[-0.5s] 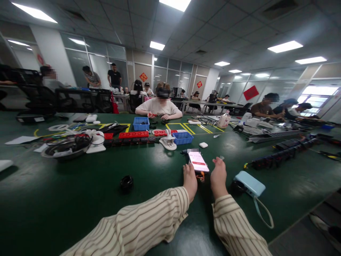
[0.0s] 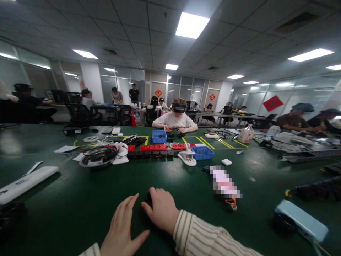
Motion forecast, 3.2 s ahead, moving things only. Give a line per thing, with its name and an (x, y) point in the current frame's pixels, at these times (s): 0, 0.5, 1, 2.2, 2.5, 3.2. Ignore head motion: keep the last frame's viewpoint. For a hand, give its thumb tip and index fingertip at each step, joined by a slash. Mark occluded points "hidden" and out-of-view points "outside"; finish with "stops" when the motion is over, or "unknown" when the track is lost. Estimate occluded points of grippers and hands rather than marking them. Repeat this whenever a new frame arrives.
round black camera lens: (149, 200) (140, 214) (143, 212) (146, 212) stops
left hand: (143, 227)/(137, 198) (140, 221)/(146, 206) (145, 224)/(148, 202) (229, 232)/(221, 210) (237, 216)/(223, 188) outside/(230, 224)
right hand: (143, 204)/(149, 195) (135, 223)/(139, 203) (132, 224)/(142, 200) (220, 184)/(239, 171) (219, 186)/(236, 172) (219, 184)/(240, 169)

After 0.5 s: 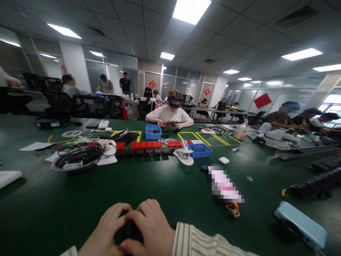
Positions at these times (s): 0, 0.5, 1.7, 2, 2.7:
round black camera lens: (128, 230) (133, 230) (136, 231) stops
left hand: (129, 240)/(136, 219) (134, 244)/(139, 214) (237, 253)/(224, 222) (242, 227)/(224, 193) outside/(235, 238)
right hand: (120, 250)/(127, 219) (116, 255)/(131, 216) (221, 189)/(241, 174) (221, 191)/(239, 175) (222, 190)/(245, 173)

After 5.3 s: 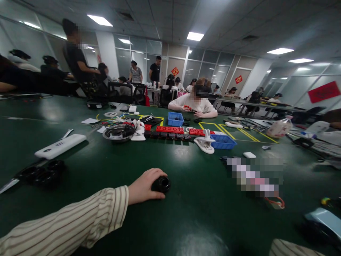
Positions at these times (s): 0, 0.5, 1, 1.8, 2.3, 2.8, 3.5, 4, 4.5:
left hand: (164, 199)/(168, 178) (164, 199)/(167, 177) (165, 198)/(164, 184) (162, 196)/(165, 185) (164, 197)/(167, 180) (161, 194)/(167, 182) (160, 192)/(165, 185) (163, 198)/(165, 181) (161, 196)/(166, 181)

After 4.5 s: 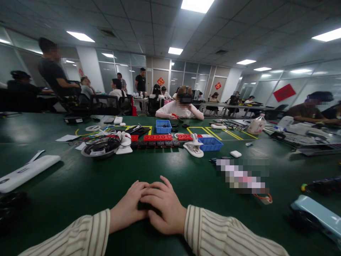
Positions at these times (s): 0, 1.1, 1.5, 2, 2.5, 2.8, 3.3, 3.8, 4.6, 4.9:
round black camera lens: (146, 204) (151, 199) (150, 199) (149, 200) (151, 199) (146, 204) (151, 200) (145, 204) (149, 205) (150, 204)
left hand: (151, 213)/(155, 194) (154, 216)/(155, 191) (152, 210)/(155, 194) (151, 215)/(158, 186) (151, 208)/(155, 194) (150, 214)/(157, 197) (154, 213)/(154, 195) (151, 217)/(158, 196) (148, 216)/(155, 202) (151, 223)/(158, 191)
right hand: (148, 215)/(141, 202) (145, 208)/(153, 186) (150, 205)/(148, 194) (147, 213)/(144, 194) (148, 204)/(149, 194) (152, 213)/(142, 209) (144, 206)/(150, 194) (151, 217)/(140, 214) (152, 212)/(145, 205) (146, 216)/(145, 194)

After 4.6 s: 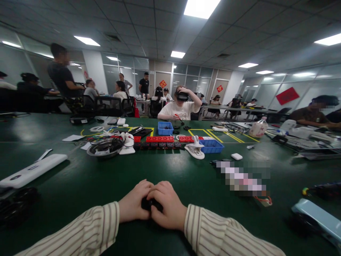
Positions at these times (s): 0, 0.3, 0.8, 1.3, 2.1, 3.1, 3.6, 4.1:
left hand: (150, 214)/(156, 201) (153, 221)/(160, 190) (151, 213)/(157, 196) (156, 217)/(157, 189) (151, 218)/(159, 196) (153, 220)/(159, 192) (150, 214)/(157, 199) (153, 221)/(159, 192)
right hand: (154, 209)/(148, 202) (149, 212)/(148, 192) (150, 209)/(148, 196) (145, 211)/(150, 190) (151, 216)/(141, 205) (147, 216)/(145, 196) (150, 208)/(148, 197) (148, 215)/(147, 196)

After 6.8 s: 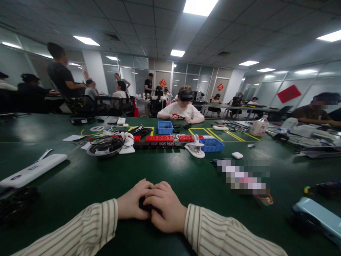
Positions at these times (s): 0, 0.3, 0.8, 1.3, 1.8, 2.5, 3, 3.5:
left hand: (147, 215)/(156, 203) (152, 221)/(159, 190) (148, 215)/(157, 201) (155, 227)/(158, 195) (146, 215)/(158, 201) (155, 218)/(154, 198) (148, 218)/(161, 193) (152, 217)/(155, 199)
right hand: (153, 213)/(144, 208) (143, 218)/(144, 196) (152, 215)/(145, 209) (142, 212)/(153, 197) (152, 213)/(146, 206) (143, 212)/(150, 197) (150, 216)/(141, 209) (145, 210)/(149, 197)

